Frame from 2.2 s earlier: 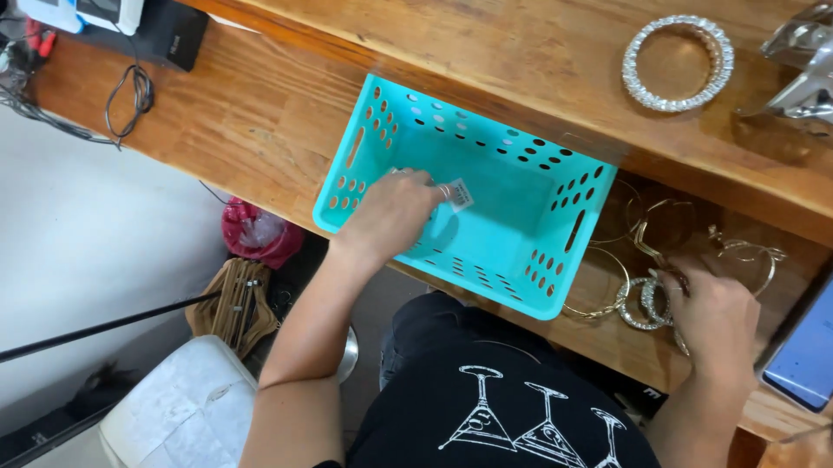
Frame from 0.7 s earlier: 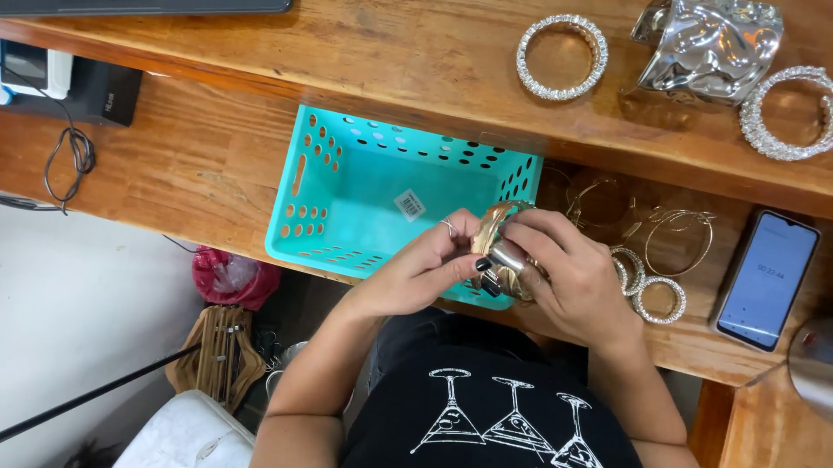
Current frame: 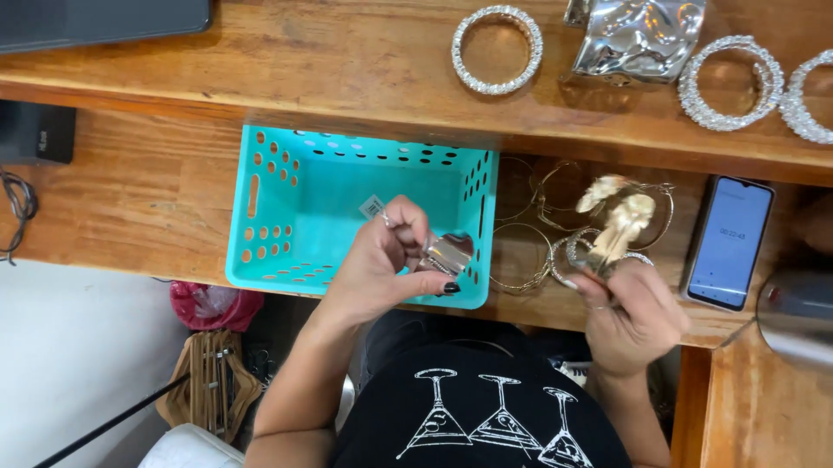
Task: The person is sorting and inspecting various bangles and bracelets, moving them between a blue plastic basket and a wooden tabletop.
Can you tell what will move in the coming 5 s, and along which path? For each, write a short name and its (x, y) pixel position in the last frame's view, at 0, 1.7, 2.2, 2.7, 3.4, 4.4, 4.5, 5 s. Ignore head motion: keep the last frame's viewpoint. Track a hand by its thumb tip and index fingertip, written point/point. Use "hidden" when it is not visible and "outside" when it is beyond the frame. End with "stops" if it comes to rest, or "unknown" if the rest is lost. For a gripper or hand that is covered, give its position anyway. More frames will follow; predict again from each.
rhinestone bangle: (496, 49) (496, 49) (496, 49) (504, 48) hidden (333, 174) stops
rhinestone bangle: (730, 83) (730, 83) (730, 83) (730, 83) (730, 83) (713, 146) (651, 260) (350, 229)
gold leaf cuff: (614, 224) (595, 243) stops
left hand: (453, 281)/(423, 244) (546, 352)/(558, 339) (506, 324)/(536, 321) (500, 130)/(510, 67) (329, 189)/(344, 196) (551, 300)/(561, 289) (565, 327)/(587, 300) (327, 240)/(348, 242)

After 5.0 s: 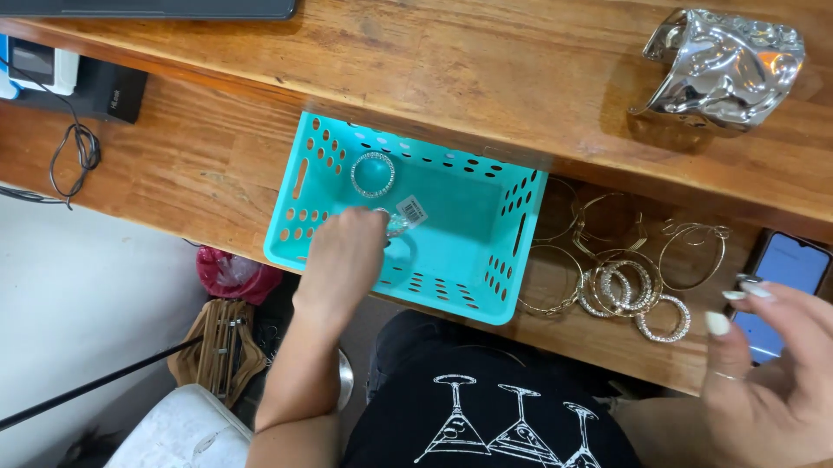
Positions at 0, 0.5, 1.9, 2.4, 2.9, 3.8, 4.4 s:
rhinestone bangle: (385, 226) (357, 224) stops
rhinestone bangle: outside outside (449, 196) stops
smooth silver cuff: hidden hidden hidden (608, 307) (458, 247) (460, 236) (460, 236)
thin gold hoop bangle: (549, 279) (549, 279) (549, 279) (549, 279) (549, 279) (480, 224) (477, 205)
left hand: (360, 234)/(380, 239) (416, 254)/(388, 217) (450, 244)/(458, 213) (576, 378)/(605, 356) (420, 257)/(433, 269) (458, 229)/(468, 232) (467, 234)/(489, 207)
right hand: (720, 309)/(748, 299) (832, 226)/(811, 266) unknown

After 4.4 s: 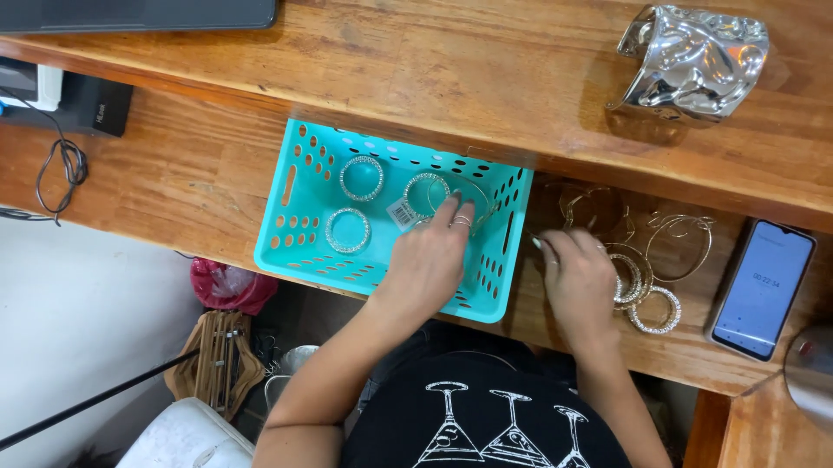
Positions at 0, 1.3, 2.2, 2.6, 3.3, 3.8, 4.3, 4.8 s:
gold leaf cuff: (623, 274) hidden (614, 237) (592, 242) (577, 243) (645, 279) (664, 301) (540, 291)
wavy gold wire cuff: (596, 216) (595, 214) (598, 214) (548, 233) (531, 263) (539, 270) (356, 231) (415, 199)
left hand: (450, 238)/(471, 210) (424, 283)/(428, 290) (524, 292)/(515, 290) (554, 267)/(586, 249) (537, 312)/(535, 312) (542, 317)/(541, 324) (373, 276)/(368, 282) (376, 232)/(402, 221)
right hand: (542, 245)/(543, 240) (575, 235)/(584, 233) (657, 226)/(680, 215) (568, 287)/(584, 272) (568, 268)/(570, 260) (666, 328)/(645, 314) (684, 353)/(669, 346) (570, 332)/(560, 326)

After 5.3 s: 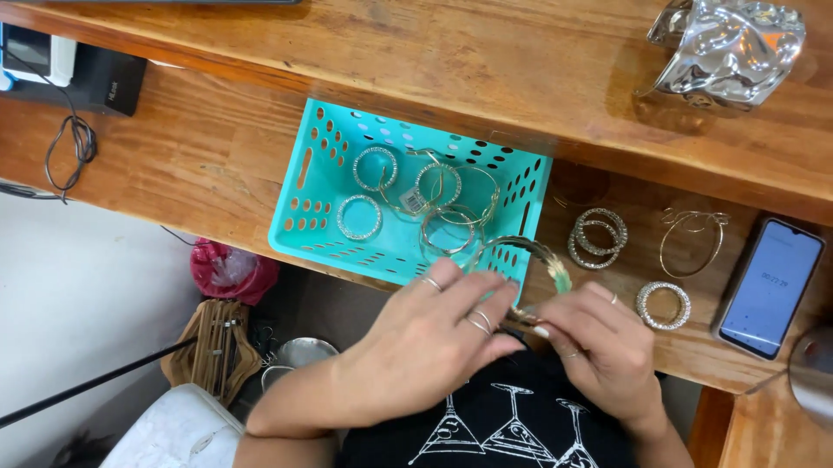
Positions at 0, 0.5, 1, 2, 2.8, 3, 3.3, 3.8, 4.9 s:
gold leaf cuff: (518, 277) (391, 224) (408, 211) (407, 220) stops
gold wire armlet with swirls: (691, 243) (691, 243) (691, 243) (691, 243) (691, 243) (691, 243) (691, 243) (686, 239) (336, 188)
rhinestone cuff bracelet: (600, 231) (600, 231) (598, 234) (476, 247) (469, 264) stops
rhinestone cuff bracelet: (594, 246) (594, 246) (591, 248) (642, 271) (530, 312) (454, 248) (360, 172) stops
left hand: (517, 337)/(509, 284) (378, 258)/(373, 278) (456, 257)/(455, 222) (481, 248)/(502, 228) (523, 325)/(538, 288) (452, 257)/(460, 239) (326, 170)/(344, 160) (471, 237)/(493, 166) (353, 214)/(356, 206)
right hand: (543, 327)/(538, 319) (762, 200)/(772, 191) (584, 267)/(601, 251) (617, 308)/(627, 303) (551, 325)/(534, 304) (571, 308)/(572, 275) (610, 289)/(619, 267) (646, 254)/(654, 251) (631, 319)/(666, 314)

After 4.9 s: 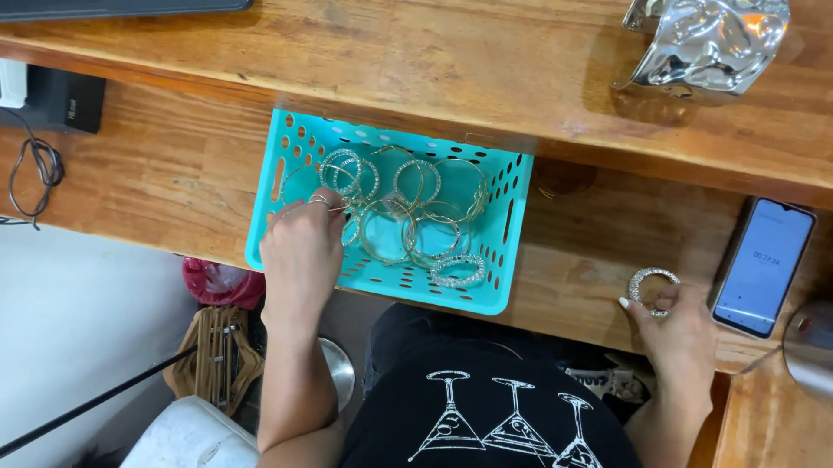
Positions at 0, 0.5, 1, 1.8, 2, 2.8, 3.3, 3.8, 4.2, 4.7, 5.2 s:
wide hammered silver cuff: (711, 44) (711, 44) (711, 44) (715, 46) (589, 184) (387, 151) (382, 167) stops
gold wire armlet with swirls: (316, 195) (342, 208) stops
rhinestone cuff bracelet: (653, 292) (656, 276) (524, 299) (444, 253) stops
wide polished gold bangle: (565, 179) (565, 179) (565, 179) (565, 179) (565, 179) (565, 179) (619, 252) (458, 259) (440, 211) (440, 200) (440, 200)
left hand: (337, 220)/(340, 212) (369, 230)/(351, 186) (491, 297)/(512, 290) (456, 250)/(451, 229) (473, 319)/(393, 180) (411, 190)/(381, 144) (487, 255)/(479, 234) (440, 278)/(449, 271) (435, 230)/(447, 226) (384, 198)/(382, 167) (373, 198)/(375, 193)
right hand: (629, 304)/(664, 297) (655, 290)/(659, 284) (546, 291)/(540, 280) (751, 82)/(747, 95) (646, 218)/(640, 205) (578, 210)/(585, 180) (627, 277)/(630, 272) (538, 298)/(535, 265) (520, 327)/(515, 304) (565, 334)/(560, 323) (541, 311)/(538, 296)

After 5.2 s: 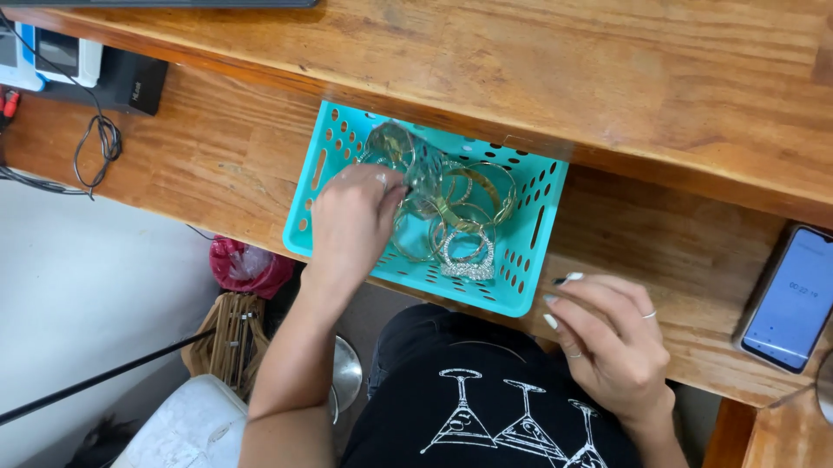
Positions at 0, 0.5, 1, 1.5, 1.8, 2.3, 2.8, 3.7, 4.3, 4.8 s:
wide hammered silver cuff: (406, 165) (591, 289) (695, 56) (679, 48) stops
rhinestone cuff bracelet: (467, 265) (467, 265) (467, 265) (467, 265) (467, 265) (467, 265) (450, 271) (811, 107) (789, 118) (789, 118)
wide polished gold bangle: (466, 200) (466, 200) (466, 200) (466, 200) (469, 194) (475, 202) (453, 201) (438, 207) (565, 283) (611, 262)
left hand: (400, 195)/(402, 191) (523, 318)/(540, 313) (455, 221)/(458, 176) (457, 236)/(473, 211) (519, 248)/(488, 233) (485, 238)/(486, 191) (469, 222)/(460, 211) (487, 257)/(455, 238) (531, 314)/(555, 250) (389, 192)/(403, 172)
right hand: (555, 316)/(553, 301) (536, 354)/(623, 248) (653, 111)/outside (727, 339)/(750, 319) (651, 388)/(656, 363) (592, 336)/(587, 327) (468, 280)/(467, 274) (800, 155)/(794, 137) (618, 362)/(610, 356) (606, 299)/(611, 277)

